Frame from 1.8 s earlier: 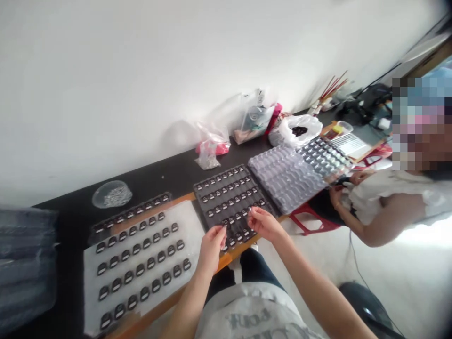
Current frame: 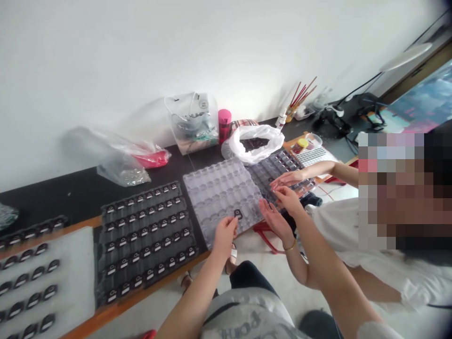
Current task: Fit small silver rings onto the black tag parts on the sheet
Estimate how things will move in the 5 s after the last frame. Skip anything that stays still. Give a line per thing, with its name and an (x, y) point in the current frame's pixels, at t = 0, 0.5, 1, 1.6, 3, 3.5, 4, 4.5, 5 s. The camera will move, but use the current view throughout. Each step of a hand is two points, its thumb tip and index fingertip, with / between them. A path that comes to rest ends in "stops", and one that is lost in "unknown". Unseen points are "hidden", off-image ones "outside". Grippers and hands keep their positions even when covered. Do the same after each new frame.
black tag part with white label: (238, 214) (243, 212) (243, 210) (245, 213) (253, 202) (257, 202) (261, 201) (265, 199) hidden
left hand: (240, 217)/(238, 222) (243, 217)/(241, 220) (246, 214)/(243, 219) (247, 217)/(246, 220) (227, 233)/(228, 236) (229, 235)/(230, 237) (230, 236)/(231, 238) stops
right hand: (274, 191)/(276, 193) (277, 188)/(277, 190) (263, 202)/(262, 199) (249, 215)/(249, 214) (256, 205)/(256, 205) (261, 204)/(261, 204) (263, 201)/(262, 201) (268, 200)/(266, 201) (263, 215)/(262, 215)

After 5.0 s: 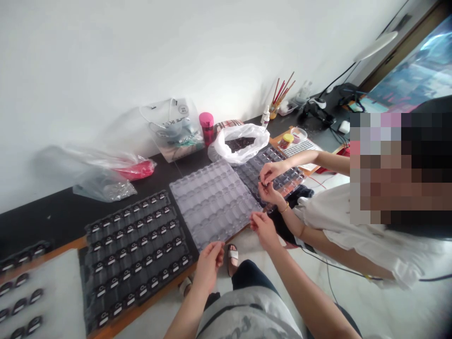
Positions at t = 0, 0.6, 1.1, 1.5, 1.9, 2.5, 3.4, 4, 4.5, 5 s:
left hand: (222, 243)/(224, 245) (218, 247)/(220, 249) (219, 248)/(221, 251) (221, 247)/(223, 250) (221, 249)/(223, 251) (222, 249)/(224, 252) (220, 247)/(222, 249) (229, 245)/(229, 246) (232, 244)/(232, 247) (233, 245)/(233, 248)
right hand: (252, 214)/(252, 215) (232, 232)/(232, 232) (233, 233)/(232, 233) (233, 233)/(232, 233) (233, 234)/(232, 234) (233, 234)/(232, 233) (231, 232)/(230, 231) (239, 229)/(238, 229) (242, 227)/(241, 228) (245, 229)/(243, 229)

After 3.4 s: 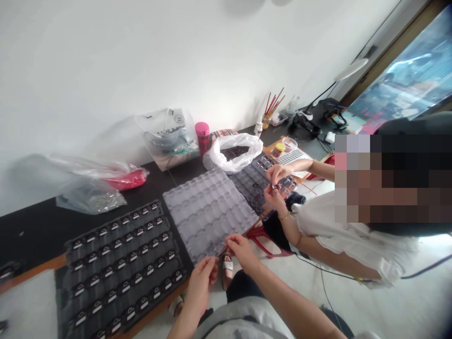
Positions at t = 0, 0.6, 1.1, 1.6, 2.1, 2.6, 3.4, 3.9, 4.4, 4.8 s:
left hand: (217, 259)/(218, 261) (225, 255)/(225, 257) (228, 254)/(229, 257) (229, 255)/(230, 258) (229, 257)/(229, 260) (224, 261)/(224, 264) (212, 270)/(213, 273) (222, 265)/(222, 267) (227, 261)/(227, 263) (227, 259)/(227, 262)
right hand: (228, 242)/(226, 241) (236, 238)/(235, 238) (239, 237)/(237, 237) (241, 238)/(239, 238) (245, 237)/(243, 236) (237, 239)/(235, 238) (225, 246)/(222, 245) (267, 209)/(271, 194) (276, 205)/(276, 197) (277, 204)/(278, 196)

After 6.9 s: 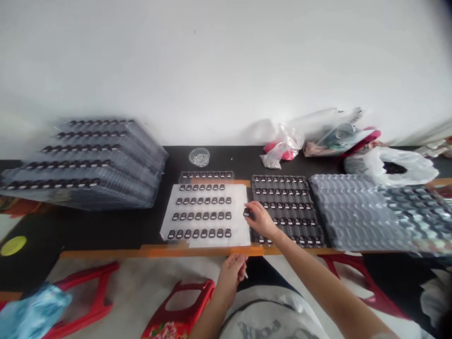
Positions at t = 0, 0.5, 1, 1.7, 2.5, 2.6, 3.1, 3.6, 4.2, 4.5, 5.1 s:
black tag part with white label: (246, 212) (231, 187) stops
thin white stick tool: (246, 274) (225, 262) (197, 231) hidden hidden hidden hidden hidden hidden hidden hidden
left hand: (245, 254)/(245, 260) (220, 248)/(222, 254) (197, 226)/(199, 234) (191, 222)/(192, 231) (195, 222)/(196, 230) (197, 222)/(198, 230) (198, 218)/(201, 218) (193, 207)/(197, 198) (192, 219)/(201, 208) (195, 217)/(203, 204) (201, 200)/(202, 204)
right hand: (248, 217)/(243, 205) (232, 190)/(229, 182) (229, 188)/(225, 180) (230, 188)/(224, 182) (234, 191)/(229, 189) (234, 191)/(229, 188) (220, 194)/(216, 190) (194, 212)/(190, 209) (193, 220)/(190, 220) (196, 216)/(194, 217) (206, 203)/(203, 203)

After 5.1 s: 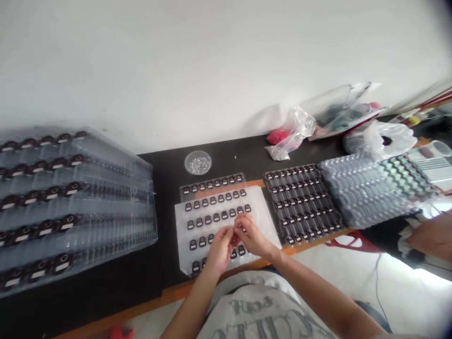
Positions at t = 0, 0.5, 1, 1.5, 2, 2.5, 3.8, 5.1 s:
left hand: (234, 228)/(235, 231) (236, 230)/(236, 233) (237, 232)/(238, 232) (216, 207)/(216, 205) (204, 168)/(201, 165) (237, 208)/(239, 207) (231, 194)/(233, 196) (236, 196)/(237, 191)
right hand: (238, 228)/(236, 230) (239, 231)/(235, 232) (240, 229)/(239, 230) (244, 223)/(246, 225) (256, 227)/(259, 228) (254, 220)/(256, 220) (255, 209)/(253, 211) (260, 207)/(258, 208)

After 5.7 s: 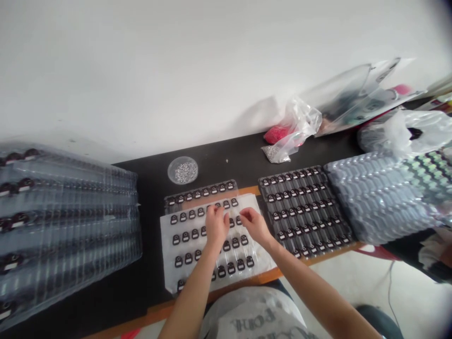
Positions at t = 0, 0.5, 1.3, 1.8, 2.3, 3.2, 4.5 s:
left hand: (226, 214)/(226, 209) (222, 221)/(224, 221) (220, 273)/(223, 273) (221, 269)/(223, 269) (227, 255)/(227, 257) (227, 203)/(228, 205) (228, 202)/(229, 205)
right hand: (241, 216)/(240, 216) (228, 218)/(228, 218) (219, 277)/(222, 273) (221, 272)/(222, 271) (231, 256)/(226, 261) (254, 242)/(251, 242) (257, 244)/(255, 244)

